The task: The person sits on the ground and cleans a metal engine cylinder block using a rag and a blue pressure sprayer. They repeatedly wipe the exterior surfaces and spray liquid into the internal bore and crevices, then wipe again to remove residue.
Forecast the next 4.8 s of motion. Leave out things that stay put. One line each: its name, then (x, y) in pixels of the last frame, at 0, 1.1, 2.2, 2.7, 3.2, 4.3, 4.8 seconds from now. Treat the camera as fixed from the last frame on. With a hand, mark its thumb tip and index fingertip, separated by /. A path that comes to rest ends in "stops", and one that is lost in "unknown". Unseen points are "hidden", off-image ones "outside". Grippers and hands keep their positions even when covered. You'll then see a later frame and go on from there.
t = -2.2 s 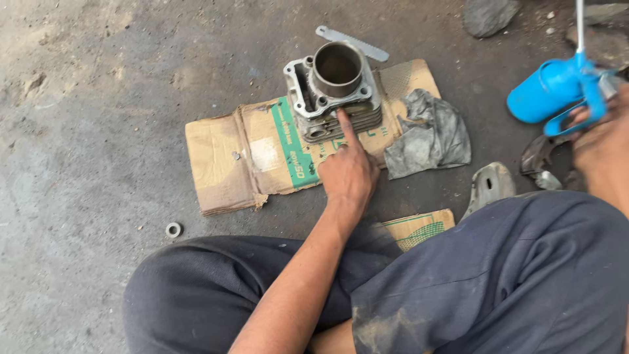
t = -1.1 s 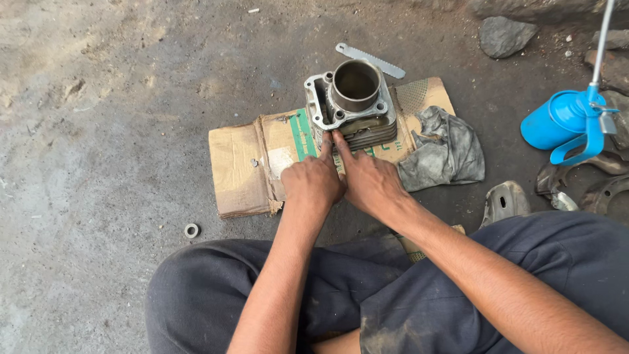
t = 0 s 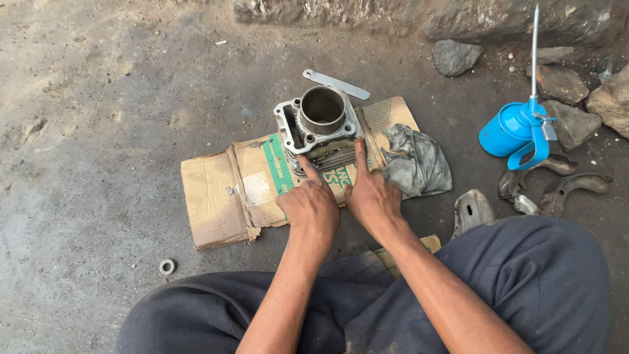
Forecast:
metal engine cylinder block: (319, 128) (319, 130) (313, 133) (315, 127) (311, 133) (331, 138) (335, 136)
left hand: (335, 197)/(297, 158) (317, 187)/(310, 152) (271, 173)/(269, 140) (271, 165)/(258, 147) (268, 139)/(251, 141) (309, 168)/(279, 142) (305, 166)/(280, 144)
right hand: (347, 188)/(364, 137) (336, 190)/(322, 145) (313, 192)/(310, 147) (311, 171)/(281, 132) (282, 182)/(275, 141) (369, 195)/(370, 144) (333, 219)/(343, 163)

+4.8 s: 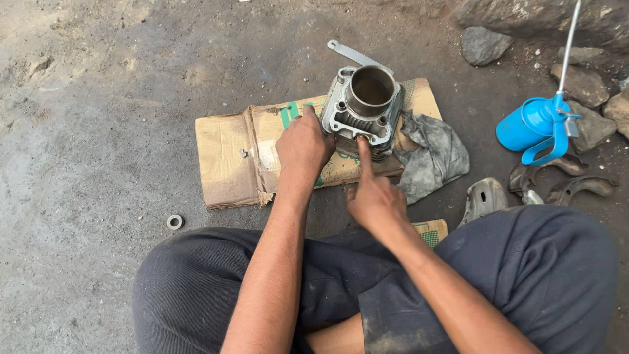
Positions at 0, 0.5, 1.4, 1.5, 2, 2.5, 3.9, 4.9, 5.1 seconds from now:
left hand: (329, 139)/(306, 114) (328, 139)/(311, 113) (334, 139)/(313, 114) (333, 139)/(313, 116) (336, 144)/(314, 123) (343, 142)/(306, 117) (324, 135)/(302, 109) (342, 133)/(313, 105) (347, 130)/(313, 107)
right hand: (352, 192)/(367, 140) (345, 186)/(367, 139) (350, 184)/(367, 134) (352, 188)/(370, 138) (342, 190)/(366, 138) (374, 161)/(388, 124) (354, 183)/(358, 135) (405, 143)/(407, 112) (398, 151)/(399, 105)

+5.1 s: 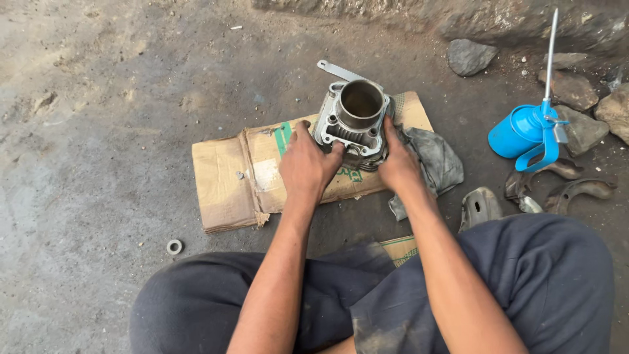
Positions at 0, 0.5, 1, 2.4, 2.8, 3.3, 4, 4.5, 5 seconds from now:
metal engine cylinder block: (354, 124) (357, 128) (356, 125) (351, 127) (356, 122) (364, 128) (335, 106) (346, 110) (346, 110)
grey cloth rag: (433, 165) (433, 165) (433, 165) (433, 165) (433, 165) (421, 179) (427, 134) (409, 138) (421, 154)
left hand: (339, 146)/(303, 124) (335, 150)/(308, 131) (330, 148)/(304, 121) (312, 150)/(289, 134) (315, 139)/(298, 125) (342, 123)/(294, 107) (313, 136)/(257, 90) (423, 147)/(428, 141) (390, 136)/(387, 122)
right hand: (393, 164)/(391, 116) (352, 188)/(352, 146) (332, 196)/(341, 143) (346, 197)/(349, 150) (341, 185)/(338, 142) (421, 164)/(438, 135) (432, 111)/(443, 99) (421, 94)/(415, 116) (412, 132)/(407, 115)

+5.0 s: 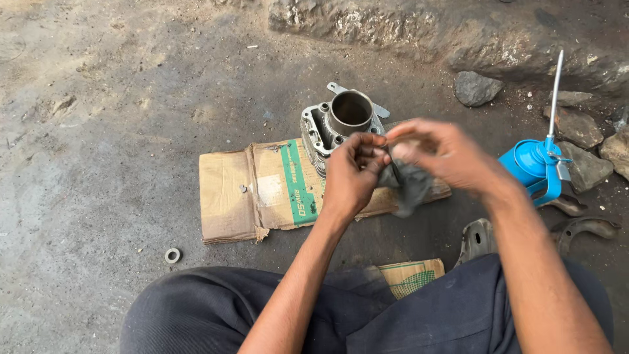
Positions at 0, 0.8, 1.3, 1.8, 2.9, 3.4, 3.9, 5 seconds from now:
grey cloth rag: (406, 180) (398, 174) (381, 179) (372, 187) (369, 186) (370, 193) (378, 180) (358, 195)
left hand: (382, 159)/(380, 145) (335, 176)/(294, 123) (327, 182)/(278, 103) (342, 181)/(291, 107) (349, 181)/(297, 120) (359, 182)/(311, 121) (354, 184)/(304, 124) (347, 182)/(299, 126)
right hand: (402, 156)/(399, 140) (393, 122)/(395, 115) (380, 133)/(384, 123) (375, 131)/(382, 130) (374, 146)/(373, 142) (376, 149)/(376, 142) (381, 120)/(381, 113) (363, 145)/(367, 139)

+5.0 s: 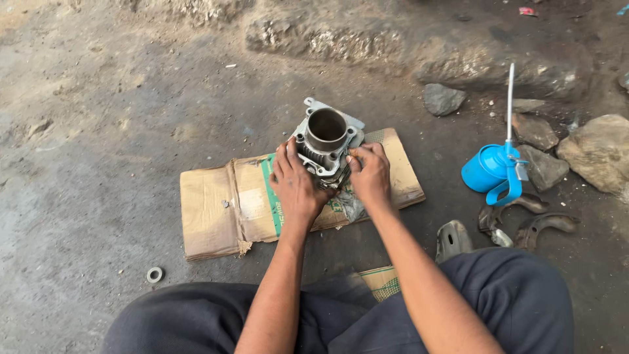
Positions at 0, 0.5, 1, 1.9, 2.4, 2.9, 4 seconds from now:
metal engine cylinder block: (325, 146) (332, 143) (338, 147) (339, 137) (334, 135) (334, 138) (333, 142)
grey cloth rag: (350, 203) (362, 191) (363, 203) (362, 197) (369, 188) (364, 198) (353, 216)
left hand: (339, 191)/(291, 138) (342, 187)/(293, 133) (350, 191)/(299, 135) (351, 184)/(301, 126) (346, 182)/(295, 128) (345, 183)/(295, 128) (349, 176)/(304, 144)
right hand: (353, 154)/(356, 149) (367, 134)/(367, 126) (368, 144)/(373, 135) (364, 145)/(366, 136) (375, 130)/(372, 118) (367, 155)/(366, 143) (357, 174)/(360, 163)

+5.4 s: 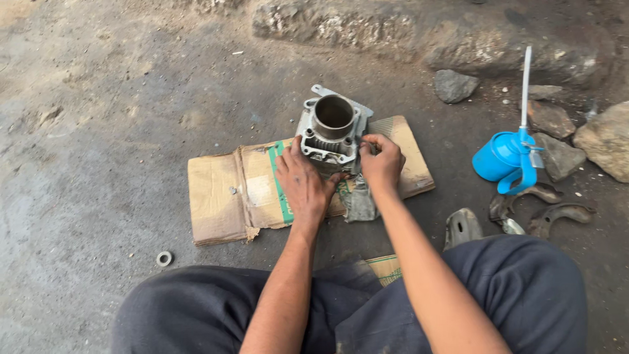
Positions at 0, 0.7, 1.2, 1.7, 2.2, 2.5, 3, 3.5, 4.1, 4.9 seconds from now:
metal engine cylinder block: (331, 134) (332, 137) (332, 137) (328, 137) (331, 139) (317, 136) (341, 132) (330, 143) (330, 143) (334, 128)
grey cloth rag: (359, 198) (380, 202) (378, 205) (358, 186) (382, 186) (362, 193) (378, 187) (406, 181) (382, 187) (367, 144)
left hand: (341, 178)/(297, 137) (338, 177)/(295, 138) (335, 177)/(297, 140) (337, 178)/(294, 141) (345, 182)/(298, 144) (328, 178)/(285, 141) (349, 178)/(311, 140) (395, 199)/(379, 184) (373, 154)/(363, 148) (342, 140)/(313, 131)
right hand: (366, 144)/(368, 138) (348, 172)/(354, 164) (342, 176)/(346, 177) (373, 134)/(379, 136) (373, 130)/(366, 119) (351, 169)/(344, 162) (372, 140)/(369, 129) (419, 149)/(415, 140) (382, 175)/(378, 165) (366, 109)/(367, 103)

